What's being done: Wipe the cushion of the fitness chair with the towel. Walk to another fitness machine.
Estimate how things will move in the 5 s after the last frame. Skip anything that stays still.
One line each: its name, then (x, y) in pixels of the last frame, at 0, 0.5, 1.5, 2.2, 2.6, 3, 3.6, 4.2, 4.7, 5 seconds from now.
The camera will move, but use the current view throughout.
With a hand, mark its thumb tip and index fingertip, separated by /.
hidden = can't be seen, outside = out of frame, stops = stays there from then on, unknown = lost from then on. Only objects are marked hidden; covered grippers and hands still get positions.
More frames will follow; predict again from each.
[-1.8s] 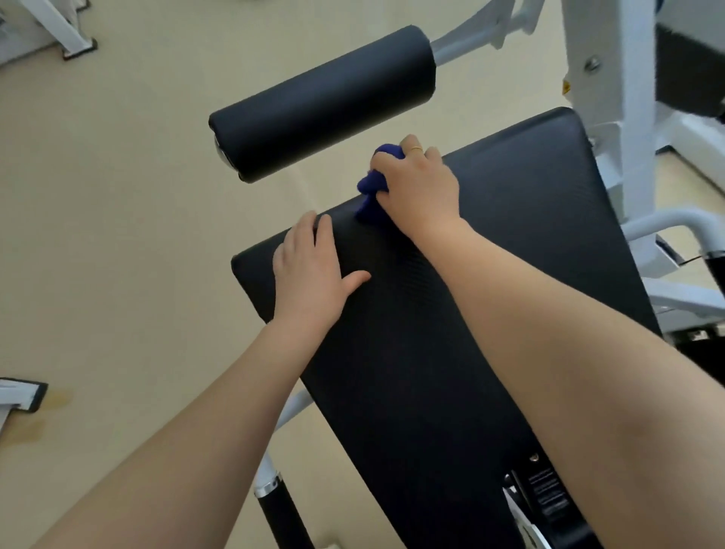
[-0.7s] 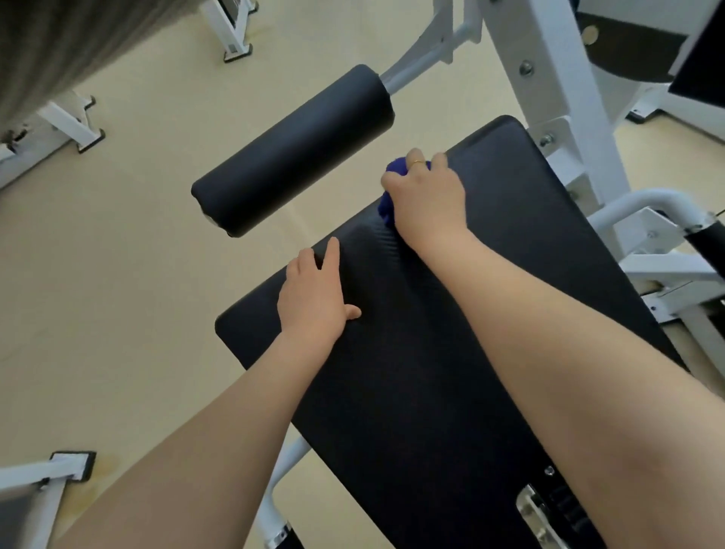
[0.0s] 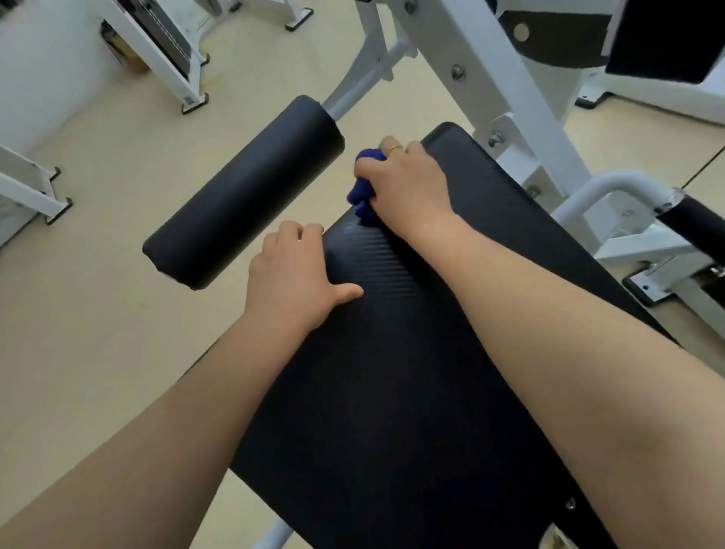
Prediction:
blue towel: (367, 183) (405, 150) (487, 173) (598, 277) (666, 340) (718, 410) (620, 548) outside outside outside
left hand: (361, 283)/(320, 224) (420, 246)/(376, 186) (423, 247)/(418, 175) (498, 255)/(484, 206) (540, 266)/(517, 196) (604, 327)/(592, 260) (595, 467)/(562, 411) outside outside outside
right hand: (373, 181)/(368, 169) (413, 145)/(405, 135) (505, 150)/(495, 135) (604, 265)/(596, 259) (668, 327)/(645, 315) outside (575, 472)/(540, 465) outside outside outside

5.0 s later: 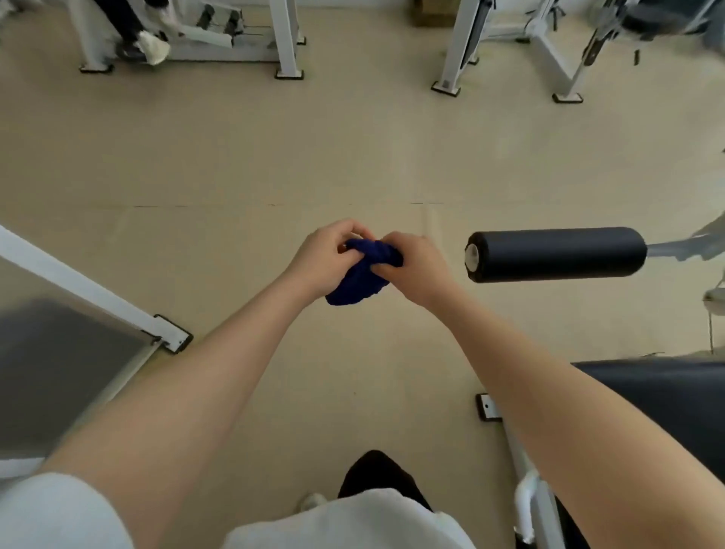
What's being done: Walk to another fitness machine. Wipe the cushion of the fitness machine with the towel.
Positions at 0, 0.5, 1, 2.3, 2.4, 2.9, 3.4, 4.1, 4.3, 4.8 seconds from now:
blue towel: (362, 272) (414, 112) (511, 51) outside outside outside outside outside outside outside
left hand: (356, 250)/(375, 245) (412, 81)/(413, 89) (508, 24)/(509, 32) outside outside outside outside outside outside outside
right hand: (377, 265)/(376, 256) (421, 101)/(428, 110) (525, 46)/(530, 56) outside outside outside outside outside outside outside

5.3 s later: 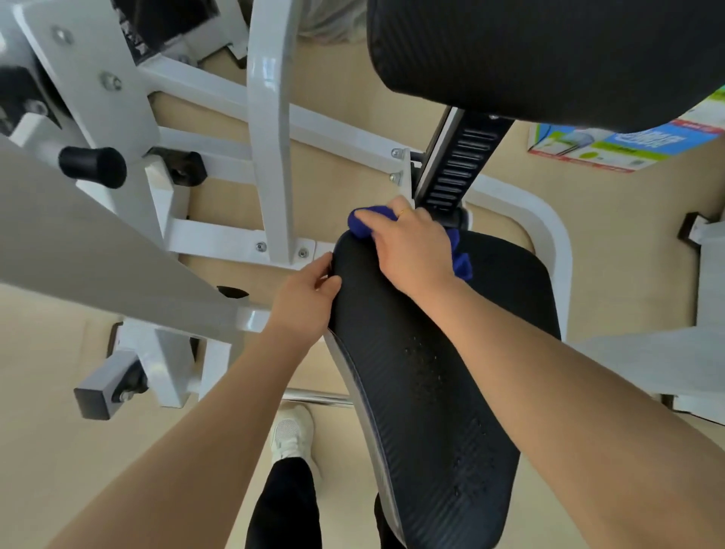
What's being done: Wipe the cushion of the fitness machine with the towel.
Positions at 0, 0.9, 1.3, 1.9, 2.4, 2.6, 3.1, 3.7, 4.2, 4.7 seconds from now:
blue towel: (391, 230) (432, 238) (461, 237) (472, 250) (472, 282) (498, 252) (521, 247) (485, 326) (446, 331) (400, 298)
left hand: (334, 273)/(339, 246) (332, 271)/(341, 247) (338, 281)/(349, 241) (380, 276)/(362, 247) (424, 280)/(365, 247) (459, 289)/(411, 244) (485, 338)/(440, 249) (417, 324)/(340, 275) (340, 317)/(344, 289) (321, 321)/(325, 285)
right hand: (379, 225)/(360, 202) (418, 237)/(404, 210) (448, 237)/(425, 210) (447, 251)/(426, 224) (455, 284)/(429, 257) (494, 260)/(465, 234) (518, 255)/(495, 229) (481, 339)/(455, 316) (445, 342)/(416, 319) (402, 300)/(370, 286)

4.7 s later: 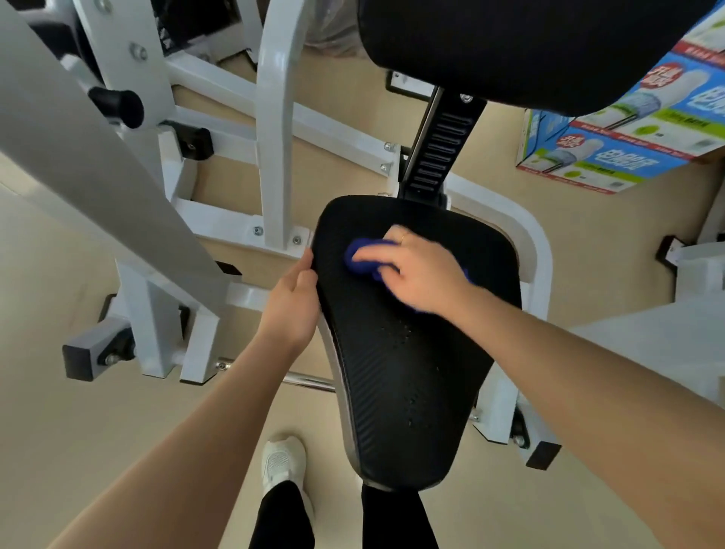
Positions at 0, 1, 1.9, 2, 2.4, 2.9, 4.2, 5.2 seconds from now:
blue towel: (377, 258) (353, 285) (394, 346) (417, 309) (388, 386) (391, 376) (441, 452) (514, 334)
left hand: (303, 268)/(310, 241) (311, 274)/(333, 267) (338, 338)/(333, 295) (339, 338)/(335, 295) (338, 343)/(356, 310) (345, 385)/(351, 349) (359, 372)/(337, 337) (397, 247)/(370, 207)
right hand: (378, 259)/(351, 246) (364, 294)/(333, 276) (409, 353)/(375, 342) (425, 312)/(400, 292) (395, 394)/(361, 384) (411, 384)/(374, 366) (473, 417)/(463, 389) (532, 305)/(517, 283)

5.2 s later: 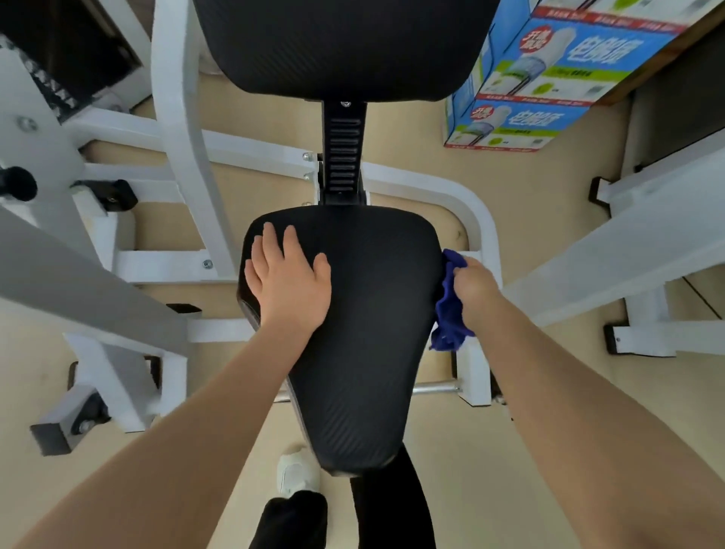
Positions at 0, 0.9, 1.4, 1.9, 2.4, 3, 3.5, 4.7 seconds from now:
blue towel: (450, 303) (373, 213) (348, 205) (264, 257) (256, 305) (279, 317) (303, 380) (390, 432)
left hand: (315, 252)/(283, 221) (263, 240)/(242, 222) (226, 243)/(245, 240) (138, 272)/(166, 261) (154, 311)/(184, 296) (167, 339)/(212, 325) (206, 370)/(258, 360) (316, 419)/(299, 377)
right hand: (458, 273)/(443, 256) (365, 194)/(354, 178) (319, 197)/(301, 191) (221, 317)/(219, 329) (251, 381)/(257, 384) (243, 373)/(247, 375) (261, 458)/(273, 455) (421, 396)/(408, 391)

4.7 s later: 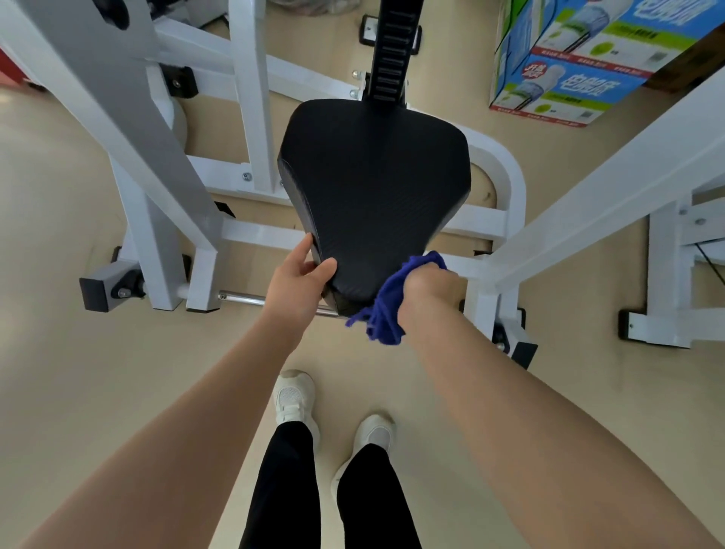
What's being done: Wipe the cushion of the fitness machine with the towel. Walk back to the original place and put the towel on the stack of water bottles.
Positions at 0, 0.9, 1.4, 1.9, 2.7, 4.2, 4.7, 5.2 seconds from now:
blue towel: (393, 300) (421, 276) outside hidden hidden hidden outside outside
left hand: (332, 257)/(323, 224) (317, 229)/(317, 223) outside unknown
right hand: (428, 270)/(416, 267) (441, 239)/(430, 234) outside unknown

